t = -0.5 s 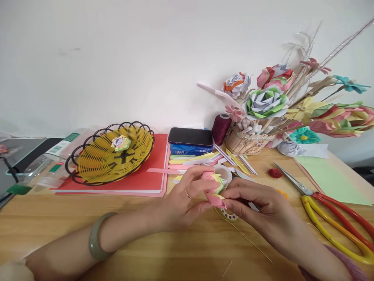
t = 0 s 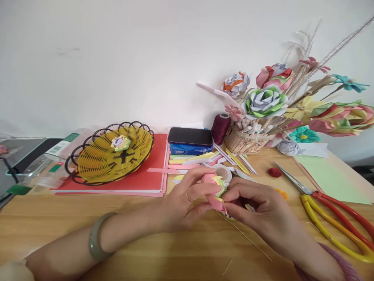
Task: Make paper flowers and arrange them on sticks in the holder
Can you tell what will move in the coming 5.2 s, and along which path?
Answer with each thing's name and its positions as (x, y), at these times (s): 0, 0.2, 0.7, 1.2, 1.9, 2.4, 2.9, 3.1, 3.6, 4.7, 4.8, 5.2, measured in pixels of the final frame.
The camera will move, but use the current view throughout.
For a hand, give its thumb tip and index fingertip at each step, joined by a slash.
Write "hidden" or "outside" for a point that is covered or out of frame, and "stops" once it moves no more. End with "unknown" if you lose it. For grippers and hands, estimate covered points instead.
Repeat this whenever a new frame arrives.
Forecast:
pink, yellow and green paper flower: (214, 191) (214, 191) (213, 190) (213, 189) (212, 184) (211, 193) (210, 200) (211, 201) (210, 185) (213, 188) stops
left hand: (213, 203)/(227, 191) (212, 203)/(226, 191) (213, 203)/(227, 190) (212, 201)/(224, 188) (207, 197)/(215, 169) (201, 176)/(221, 179) (205, 178)/(224, 186) (204, 178)/(221, 188) (201, 176)/(214, 170) (210, 200)/(218, 173) (210, 201)/(220, 175) (211, 203)/(221, 176)
right hand: (217, 200)/(219, 210) (218, 198)/(219, 210) (217, 198)/(221, 209) (217, 197)/(220, 207) (238, 182)/(232, 187) (229, 189)/(224, 189) (227, 197)/(220, 198) (226, 196)/(223, 205) (227, 187)/(228, 202) (222, 190)/(218, 193) (221, 191)/(218, 193) (222, 191)/(218, 198)

